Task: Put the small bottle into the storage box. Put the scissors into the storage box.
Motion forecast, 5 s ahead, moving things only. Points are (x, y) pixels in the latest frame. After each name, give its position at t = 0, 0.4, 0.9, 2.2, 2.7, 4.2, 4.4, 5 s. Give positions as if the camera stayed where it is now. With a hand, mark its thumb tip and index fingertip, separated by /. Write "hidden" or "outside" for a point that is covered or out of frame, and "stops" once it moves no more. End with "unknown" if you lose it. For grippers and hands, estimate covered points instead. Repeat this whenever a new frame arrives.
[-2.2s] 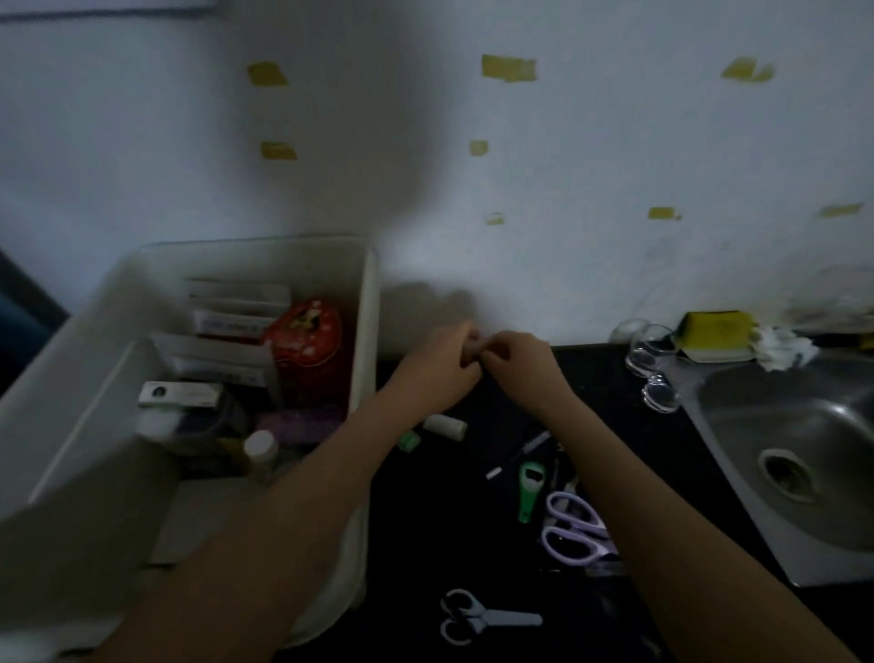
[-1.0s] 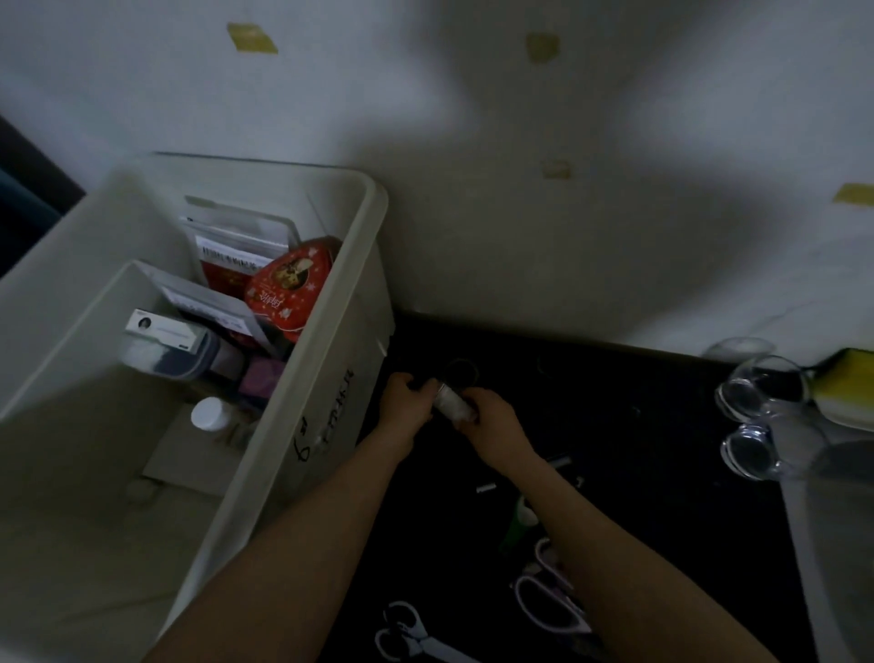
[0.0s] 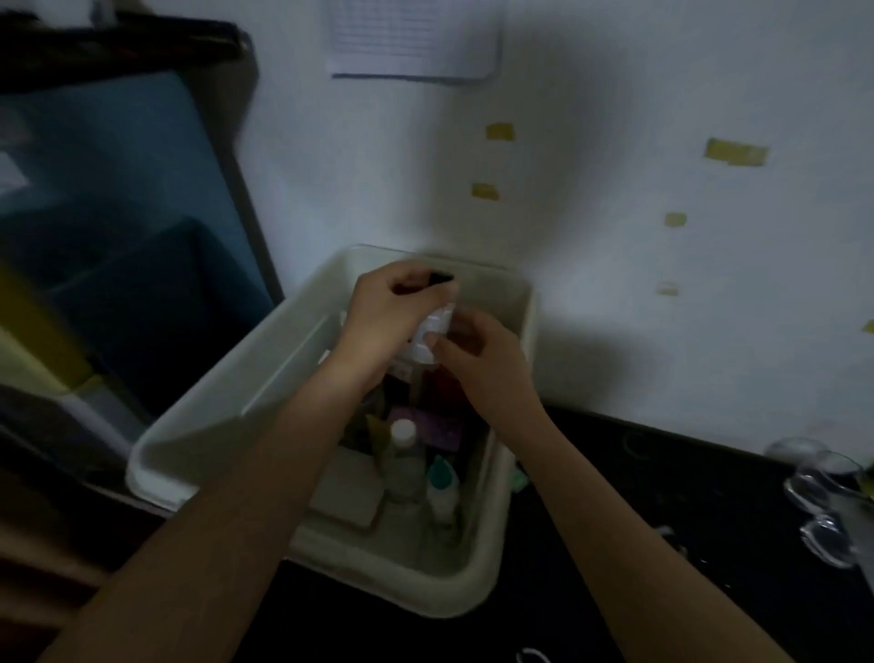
small white bottle with black cap: (430, 325) (369, 362) (396, 378) (388, 398) stops
large purple-handled scissors: (680, 655) (680, 655) (680, 655) (680, 655) (680, 655) (686, 602) (681, 602) (611, 535)
left hand: (454, 284)/(452, 273) (377, 340)/(383, 327) (369, 365)/(379, 356) (367, 377)/(367, 370) (532, 372)/(542, 354) (680, 618)/(672, 540) (663, 614)/(667, 545) (589, 565)/(577, 527)
right hand: (430, 332)/(434, 309) (368, 350)/(376, 331) (398, 370)/(404, 361) (386, 354)/(397, 343) (577, 356)/(574, 350) (706, 615)/(717, 613) (690, 578)/(700, 577) (689, 616)/(671, 579)

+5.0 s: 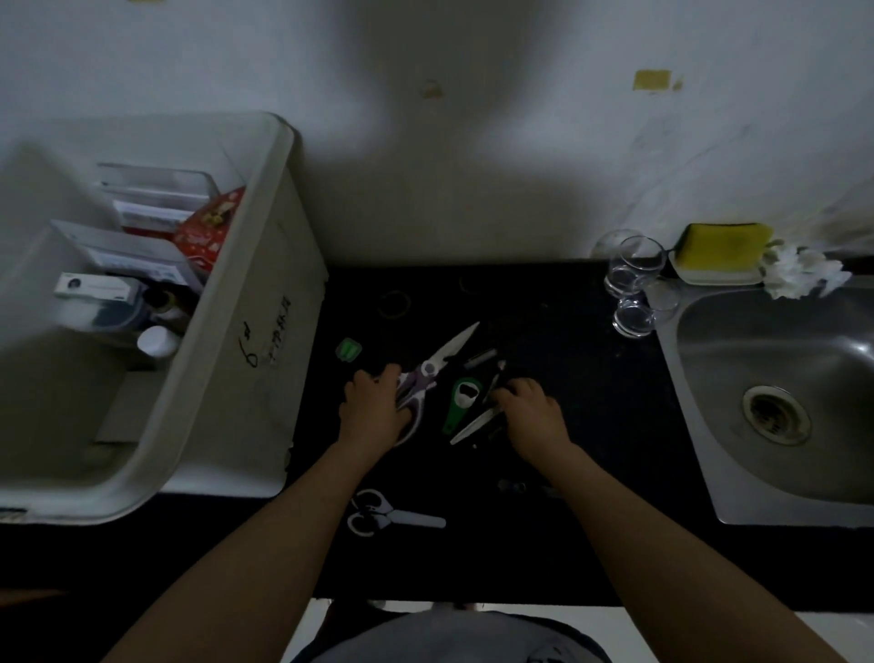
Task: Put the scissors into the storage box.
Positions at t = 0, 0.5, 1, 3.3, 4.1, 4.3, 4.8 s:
large purple-handled scissors: (427, 373) (435, 354) (465, 250) (156, 474) (181, 448) stops
shiny metal tweezers: (475, 425) (497, 363) (502, 215) hidden hidden hidden hidden
left hand: (407, 406)/(398, 376) (417, 367)/(410, 376) (443, 264)/(450, 270) (101, 327)/(117, 323) (42, 260)/(69, 254) (74, 236)/(97, 231) (349, 302)/(366, 289)
right hand: (504, 418)/(494, 392) (524, 382)/(518, 374) (485, 259)/(470, 271) (155, 462)/(166, 456) (10, 278)/(16, 272) (111, 205)/(101, 197) (440, 324)/(436, 312)

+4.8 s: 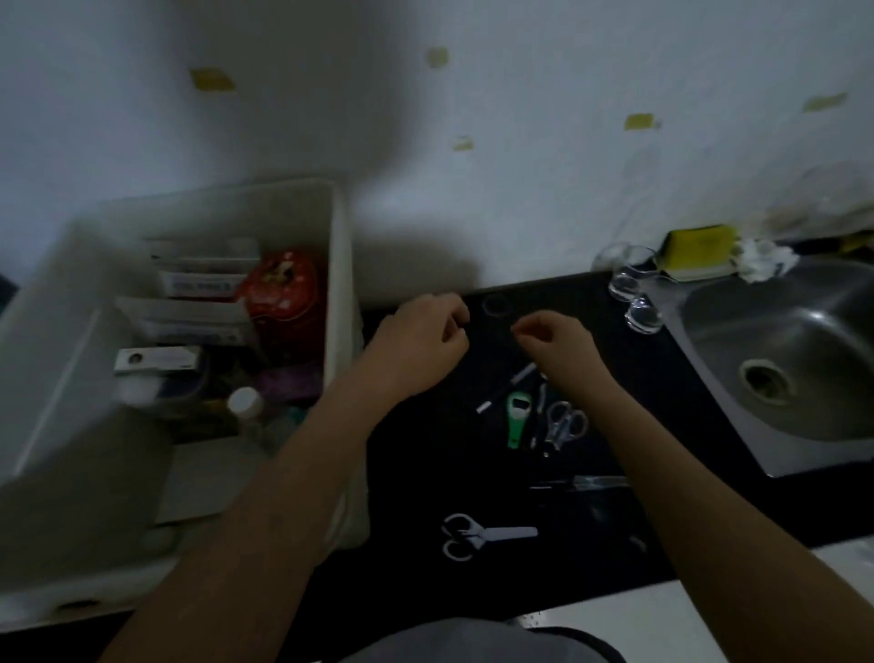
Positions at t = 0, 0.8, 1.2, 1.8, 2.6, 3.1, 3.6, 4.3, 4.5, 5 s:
clear-handled scissors with dark blades: (561, 431) (570, 405) (568, 384) (604, 398) (603, 409) (504, 298) (199, 276) (102, 498) (135, 522) (180, 532)
slim tool with clear handle: (597, 483) (597, 483) (597, 483) (576, 451) (545, 426) (457, 278) (192, 230) hidden hidden hidden
green bottle opener: (518, 417) (523, 402) (525, 381) stops
left hand: (459, 329)/(465, 316) (540, 445)/(532, 432) (535, 414)/(528, 402) (575, 453)/(563, 433) (524, 441)/(524, 430) (480, 313)/(468, 302) (225, 243)/(211, 257) (121, 403)/(128, 382) (152, 474)/(171, 450) (149, 476)/(161, 460)
right hand: (520, 340)/(510, 331) (561, 452)/(550, 418) (572, 397)/(568, 380) (607, 411)/(616, 394) (609, 404)/(606, 409) (510, 331)/(513, 322) (274, 289)/(261, 289) (169, 466)/(176, 448) (201, 491)/(202, 477) (216, 513)/(231, 494)

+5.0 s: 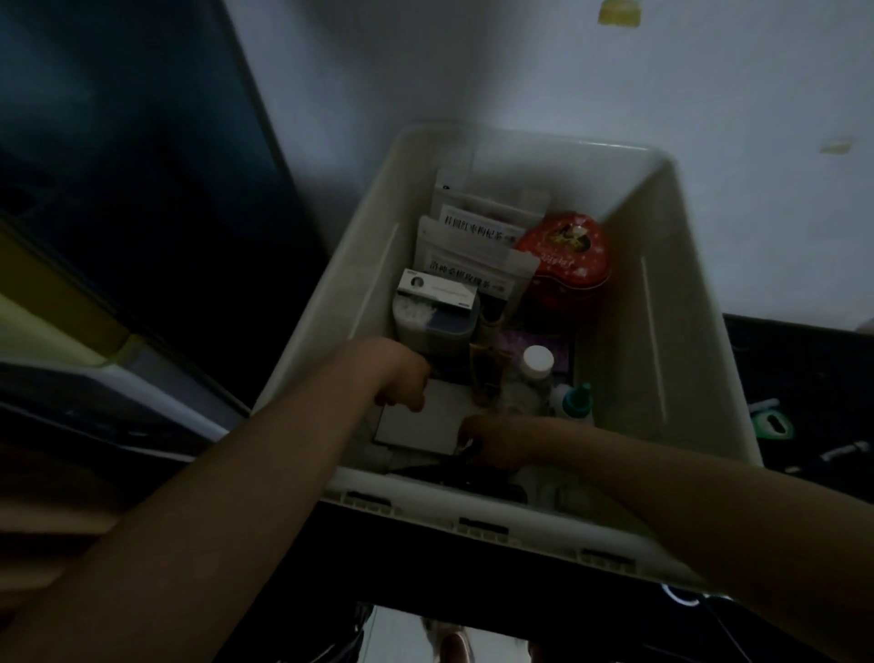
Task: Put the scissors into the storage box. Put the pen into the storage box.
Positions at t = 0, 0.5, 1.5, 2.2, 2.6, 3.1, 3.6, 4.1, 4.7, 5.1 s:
clear-handled scissors with dark blades: (457, 469) (461, 474) (511, 492) stops
black pen with gray cap: (745, 412) (745, 412) (745, 412) (745, 412) (745, 412) (748, 410) (744, 397) (829, 404) (803, 383) (772, 372)
black pen with silver clip: (837, 454) (837, 454) (837, 454) (837, 454) (812, 462) (818, 453) (852, 445) (812, 416) (808, 395) (776, 376)
left hand: (420, 401)/(415, 387) (422, 402)/(418, 389) (731, 258)/(725, 240) (779, 468)/(758, 441) (732, 423)/(720, 410) (722, 420)/(719, 421) (734, 423)/(728, 419) (823, 412)/(833, 434) (812, 393)/(827, 404) (779, 391)/(793, 395)
right hand: (461, 458)/(460, 441) (470, 458)/(464, 456) (859, 236)/(827, 231) outside/(860, 470) (829, 462)/(801, 432) (817, 454)/(800, 452) (845, 446)/(821, 436) (837, 413)/(814, 385) (816, 393)/(801, 372) (800, 372)/(782, 337)

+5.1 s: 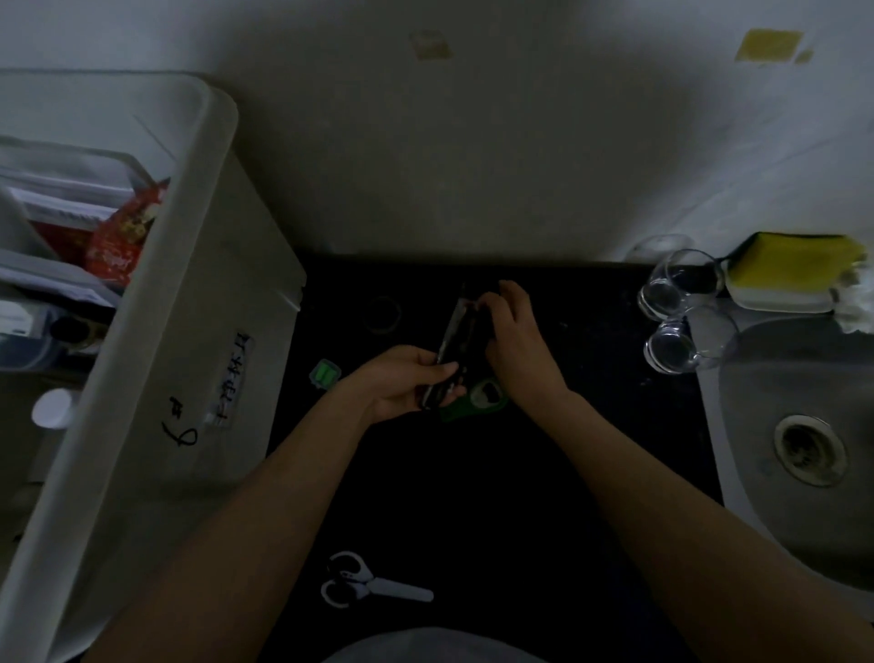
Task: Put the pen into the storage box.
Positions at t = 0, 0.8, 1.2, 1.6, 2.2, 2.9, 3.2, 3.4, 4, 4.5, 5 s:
black pen with gray cap: (445, 349) (403, 331) (355, 360) (299, 429) (303, 473) (317, 444) (311, 441) (305, 445) (315, 443) (360, 360) (179, 120)
black pen with silver clip: (460, 349) (415, 328) (366, 363) (306, 432) (312, 475) (321, 448) (318, 443) (313, 447) (318, 448) (355, 367) (146, 113)
slim all-black pen: hidden hidden hidden hidden hidden hidden hidden hidden (369, 463) (375, 381) (222, 183)
small white scissors: (367, 585) (367, 585) (367, 585) (367, 585) (338, 590) (366, 580) stops
left hand: (454, 369)/(463, 374) (431, 351)/(436, 341) (380, 393)/(383, 378) (326, 472)/(322, 453) (318, 516)/(322, 492) (328, 485)/(335, 461) (329, 477)/(332, 457) (324, 483)/(326, 463) (330, 484)/(338, 462) (376, 408)/(379, 386) (229, 216)/(234, 182)
right hand: (496, 338)/(486, 296) (439, 361)/(438, 344) (389, 407)/(379, 387) (373, 482)/(366, 468) (320, 581)/(342, 534) (378, 478)/(373, 453) (366, 474)/(367, 458) (356, 478)/(364, 436) (390, 488)/(394, 481) (380, 435)/(373, 424) (247, 265)/(257, 248)

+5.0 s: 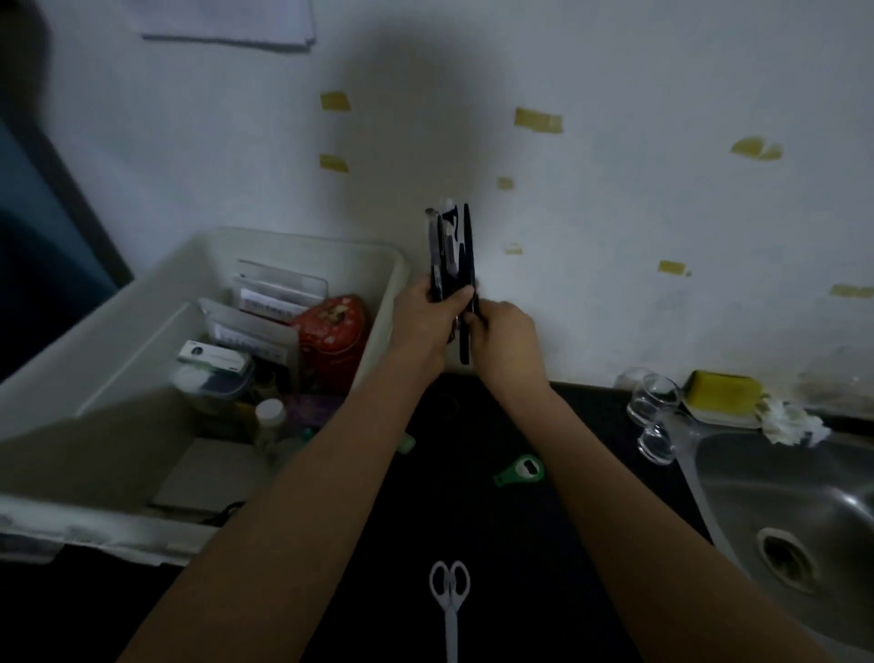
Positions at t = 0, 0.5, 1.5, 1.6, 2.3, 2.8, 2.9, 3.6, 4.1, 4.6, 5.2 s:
black pen with gray cap: (436, 260) (152, 245) (152, 405) (150, 406) (161, 420) (158, 485) (164, 489) (169, 483) (161, 514) (162, 519) (161, 498)
black pen with silver clip: (451, 254) (160, 248) (149, 411) (148, 413) (157, 427) (155, 490) (162, 494) (166, 490) hidden hidden (162, 505)
slim all-black pen: (467, 280) (194, 279) (165, 423) (164, 425) (211, 441) (183, 507) (187, 510) (186, 509) hidden hidden hidden
left hand: (467, 292)/(462, 283) (186, 286)/(201, 268) (157, 430)/(190, 417) (156, 431)/(189, 418) (147, 431)/(182, 414) (155, 394)/(191, 380) (158, 392)/(194, 380) (168, 397)/(192, 384) (168, 393)/(198, 381) (168, 394)/(197, 382) (181, 367)/(198, 362)
right hand: (476, 309)/(465, 309) (224, 257)/(259, 231) (164, 422)/(174, 413) (159, 431)/(170, 420) (196, 436)/(213, 432) (184, 489)/(202, 478) (195, 489)/(210, 480) (190, 496)/(203, 484) (179, 504)/(193, 500) (196, 494)/(208, 491) (180, 428)/(189, 430)

